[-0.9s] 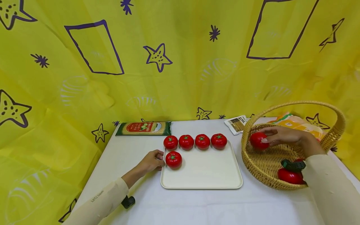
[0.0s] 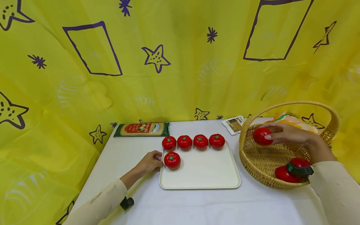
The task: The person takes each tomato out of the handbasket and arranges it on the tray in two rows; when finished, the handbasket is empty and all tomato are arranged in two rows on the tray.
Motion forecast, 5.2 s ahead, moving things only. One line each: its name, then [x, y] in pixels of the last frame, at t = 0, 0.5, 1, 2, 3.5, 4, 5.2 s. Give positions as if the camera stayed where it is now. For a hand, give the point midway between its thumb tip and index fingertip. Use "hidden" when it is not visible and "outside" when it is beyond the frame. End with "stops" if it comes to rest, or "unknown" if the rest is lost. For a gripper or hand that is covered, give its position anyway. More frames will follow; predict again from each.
red tomato: [263, 136] [265, 138] [265, 145] [251, 159] [222, 154] [215, 154] [202, 154]
right hand: [268, 133] [270, 135] [269, 141] [251, 158] [219, 154] [212, 154] [199, 154]

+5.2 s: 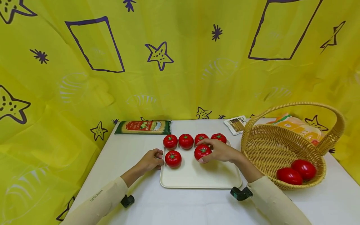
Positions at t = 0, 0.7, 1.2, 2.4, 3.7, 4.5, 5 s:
red tomato: [203, 153] [194, 155] [191, 159] stops
right hand: [201, 154] [193, 157] [190, 159] [196, 158] [271, 152] [297, 154] [293, 152]

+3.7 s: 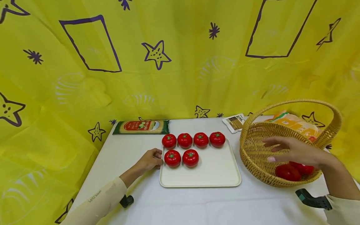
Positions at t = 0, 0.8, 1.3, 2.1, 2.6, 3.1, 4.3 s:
red tomato: [303, 168] [302, 166] [298, 163] [284, 157] [278, 157] [274, 155] [263, 148]
right hand: [269, 150] [295, 151] [291, 149] [282, 146] [277, 143] [270, 143] [263, 144]

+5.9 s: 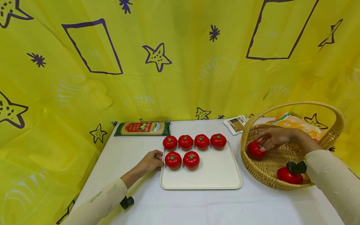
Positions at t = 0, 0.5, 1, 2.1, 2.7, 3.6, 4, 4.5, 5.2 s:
red tomato: [256, 150] [261, 150] [262, 150] [261, 143] [266, 144] [266, 150] [261, 154] [252, 157] [241, 157]
right hand: [260, 145] [257, 145] [259, 149] [260, 140] [265, 139] [264, 146] [259, 151] [251, 156] [237, 152]

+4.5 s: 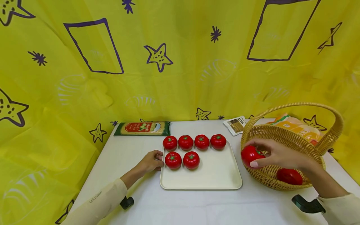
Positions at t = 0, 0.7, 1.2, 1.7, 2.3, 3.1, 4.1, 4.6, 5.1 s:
red tomato: [253, 157] [242, 157] [235, 155] [229, 151] [221, 148] [213, 152] [209, 158] stops
right hand: [252, 156] [237, 153] [231, 155] [225, 149] [218, 149] [210, 152] [208, 159] [208, 159] [211, 156]

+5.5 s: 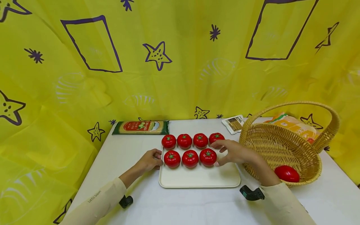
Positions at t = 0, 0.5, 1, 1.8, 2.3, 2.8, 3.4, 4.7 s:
red tomato: [287, 174] [287, 174] [287, 174] [286, 174] [281, 173] [274, 167] [274, 167] [258, 160]
right hand: [215, 156] [237, 156] [266, 151] [278, 163] [272, 159] [269, 153] [268, 157] [256, 154]

